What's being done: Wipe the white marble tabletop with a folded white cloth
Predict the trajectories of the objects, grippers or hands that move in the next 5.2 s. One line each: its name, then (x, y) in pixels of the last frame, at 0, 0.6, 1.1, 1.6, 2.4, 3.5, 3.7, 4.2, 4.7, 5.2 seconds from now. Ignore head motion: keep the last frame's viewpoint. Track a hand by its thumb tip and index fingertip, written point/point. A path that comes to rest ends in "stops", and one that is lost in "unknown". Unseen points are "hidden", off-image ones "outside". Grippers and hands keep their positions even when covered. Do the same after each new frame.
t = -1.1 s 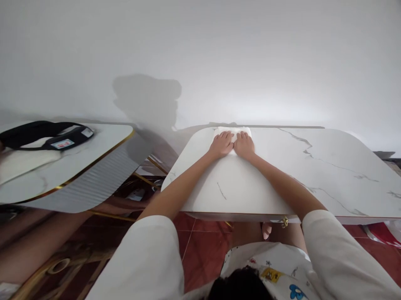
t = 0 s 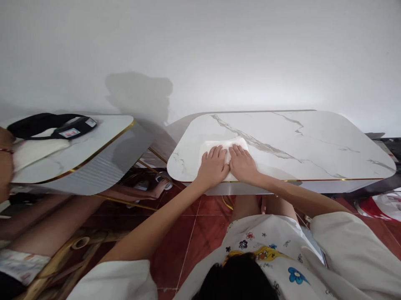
folded white cloth: (224, 152) (229, 126) (226, 116) (234, 115) (227, 136) (234, 140) (235, 132) (233, 115) (238, 114) (243, 117)
left hand: (226, 164)/(227, 152) (229, 133)/(231, 126) (227, 120)/(229, 116) (234, 120)/(236, 114) (225, 145)/(228, 136) (237, 152)/(236, 142) (237, 139)/(238, 132) (235, 119)/(236, 116) (240, 114)/(241, 112) (244, 120)/(246, 115)
right hand: (232, 159)/(229, 148) (234, 129)/(233, 123) (232, 117)/(229, 113) (239, 117)/(239, 112) (232, 142)/(232, 133) (241, 148)/(237, 138) (242, 136)/(239, 128) (238, 114)/(237, 115) (244, 111)/(242, 112) (248, 117)/(247, 115)

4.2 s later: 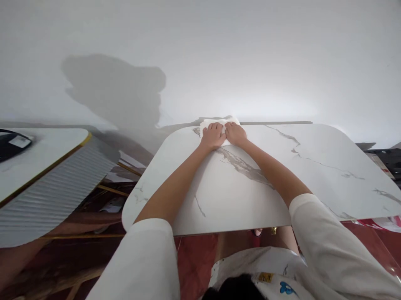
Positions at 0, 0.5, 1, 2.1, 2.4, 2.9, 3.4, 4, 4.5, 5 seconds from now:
folded white cloth: (221, 128) (226, 127) (232, 131) (218, 174) (217, 191) (237, 174) (231, 143) (226, 129) (238, 127) (245, 139)
left hand: (223, 134)/(225, 129) (229, 127)/(230, 124) (233, 136)/(235, 128) (219, 189)/(220, 171) (220, 210)/(219, 187) (241, 190)/(240, 173) (235, 151)/(235, 144) (230, 132)/(231, 128) (241, 130)/(241, 126) (246, 145)/(247, 137)
right hand: (227, 128)/(225, 128) (233, 123)/(231, 124) (239, 131)/(237, 128) (225, 181)/(223, 169) (226, 200)/(225, 183) (247, 181)/(242, 169) (239, 145)/(236, 140) (234, 127)/(231, 125) (246, 127)/(243, 123) (252, 140)/(249, 136)

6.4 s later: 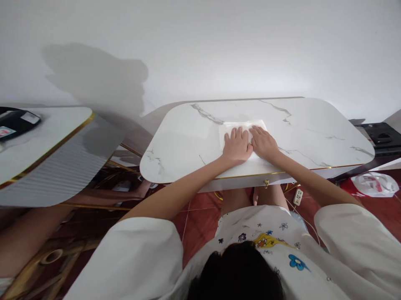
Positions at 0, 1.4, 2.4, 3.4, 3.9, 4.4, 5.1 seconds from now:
folded white cloth: (244, 136) (243, 104) (241, 137) (258, 133) (244, 112) (240, 102) (252, 106)
left hand: (249, 144)/(247, 135) (247, 106)/(247, 102) (242, 147)/(242, 135) (261, 141)/(260, 131) (246, 116)/(247, 111) (244, 106)/(244, 102) (255, 109)/(254, 104)
right hand: (253, 137)/(249, 130) (252, 103)/(248, 99) (249, 142)/(247, 132) (266, 136)/(263, 128) (251, 112)/(248, 109) (248, 102)/(245, 101) (259, 106)/(256, 101)

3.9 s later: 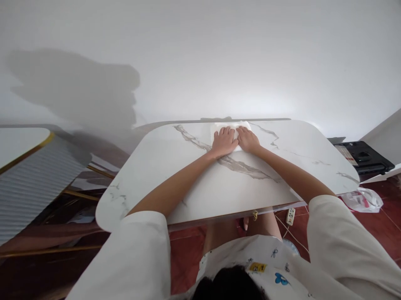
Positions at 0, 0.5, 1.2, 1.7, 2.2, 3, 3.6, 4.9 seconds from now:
folded white cloth: (232, 134) (228, 124) (240, 127) (240, 141) (239, 155) (250, 173) (247, 140) (253, 127)
left hand: (234, 139)/(235, 133) (232, 127)/(232, 123) (243, 131)/(243, 126) (243, 147)/(243, 139) (240, 165)/(241, 152) (255, 183)/(253, 167) (252, 147)/(251, 140) (258, 130)/(256, 125)
right hand: (239, 135)/(236, 130) (237, 124)/(233, 122) (248, 128)/(245, 123) (248, 143)/(245, 136) (247, 160)/(244, 150) (262, 175)/(256, 163) (256, 141)/(252, 135) (261, 127)/(257, 122)

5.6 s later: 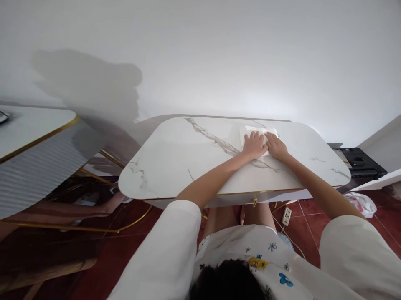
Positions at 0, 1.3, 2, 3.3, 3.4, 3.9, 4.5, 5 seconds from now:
folded white cloth: (260, 138) (273, 150) (262, 131) (265, 126) (265, 127) (267, 139) (270, 162) (283, 162)
left hand: (265, 144)/(262, 138) (279, 157)/(277, 149) (267, 135)/(265, 131) (271, 130)/(269, 125) (271, 132)/(269, 127) (275, 145)/(271, 139) (277, 170)/(275, 159) (291, 170)/(287, 160)
right hand: (268, 141)/(264, 135) (282, 152)/(277, 145) (270, 133)/(266, 128) (273, 128)/(270, 123) (274, 130)/(270, 125) (276, 143)/(272, 136) (280, 165)/(275, 155) (294, 165)/(288, 156)

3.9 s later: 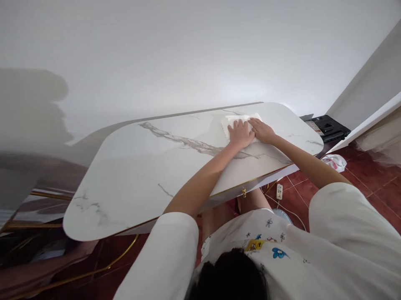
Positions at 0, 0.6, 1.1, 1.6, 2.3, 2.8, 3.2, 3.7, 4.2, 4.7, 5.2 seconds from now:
folded white cloth: (243, 126) (250, 149) (263, 145) (246, 124) (236, 110) (245, 111) (252, 119) (257, 136) (266, 147) (270, 134) (255, 118)
left hand: (251, 131)/(247, 125) (259, 155)/(254, 144) (272, 152)/(267, 143) (255, 128)/(251, 124) (246, 111)/(242, 109) (251, 112)/(248, 110) (260, 122)/(256, 118) (268, 140)/(262, 132) (280, 154)/(272, 142) (283, 139)/(276, 129) (266, 121)/(261, 115)
right hand: (253, 127)/(248, 121) (261, 149)/(254, 141) (273, 146)/(267, 139) (256, 124)/(250, 119) (248, 109)/(242, 105) (253, 110)/(248, 106) (261, 119)/(255, 113) (269, 136)/(262, 129) (279, 147)/(270, 139) (282, 133)/(274, 127) (267, 118)/(260, 113)

